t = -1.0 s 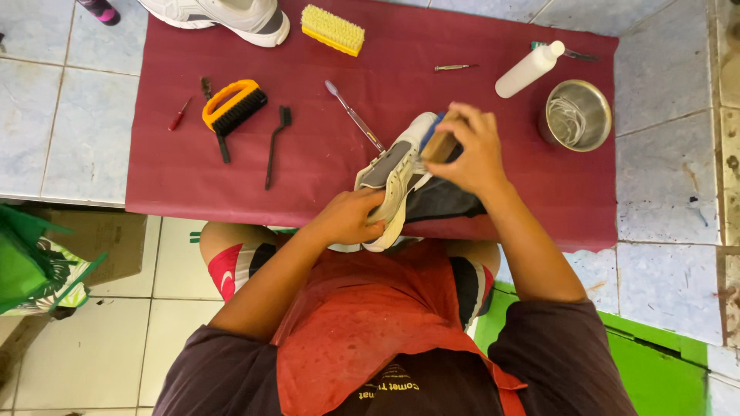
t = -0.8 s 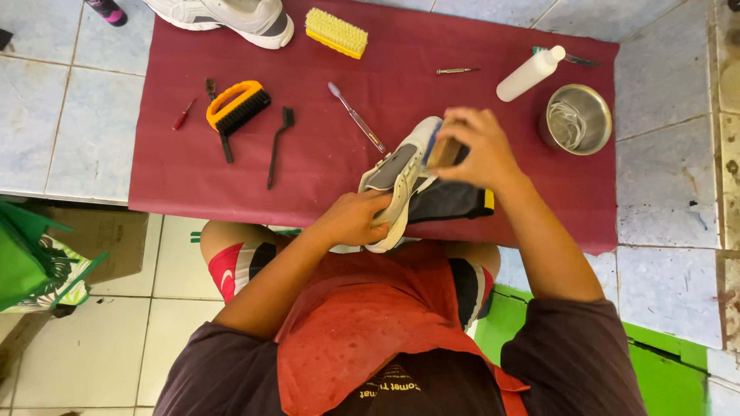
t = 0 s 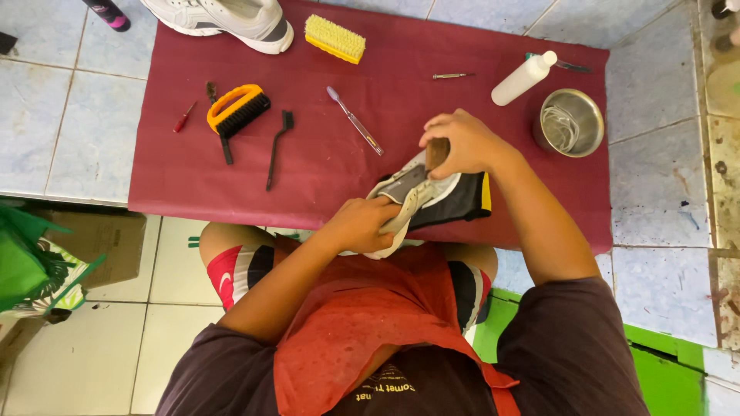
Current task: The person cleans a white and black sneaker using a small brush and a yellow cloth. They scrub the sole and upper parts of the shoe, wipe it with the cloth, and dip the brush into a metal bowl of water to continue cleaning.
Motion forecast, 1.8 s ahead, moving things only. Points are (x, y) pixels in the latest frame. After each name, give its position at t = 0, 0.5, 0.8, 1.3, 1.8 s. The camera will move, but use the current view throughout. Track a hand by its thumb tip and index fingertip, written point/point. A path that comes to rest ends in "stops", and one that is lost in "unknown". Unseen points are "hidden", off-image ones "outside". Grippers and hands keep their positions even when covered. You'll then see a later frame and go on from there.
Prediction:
wooden brush with blue bristles: (437, 155) (462, 142) (449, 155) (430, 178) (426, 184)
left hand: (393, 245)/(400, 224) (382, 243)/(381, 225) stops
right hand: (433, 185)/(425, 154) (446, 172)/(465, 141) (429, 181)/(450, 151) (415, 200)/(429, 172) (416, 214)/(422, 179)

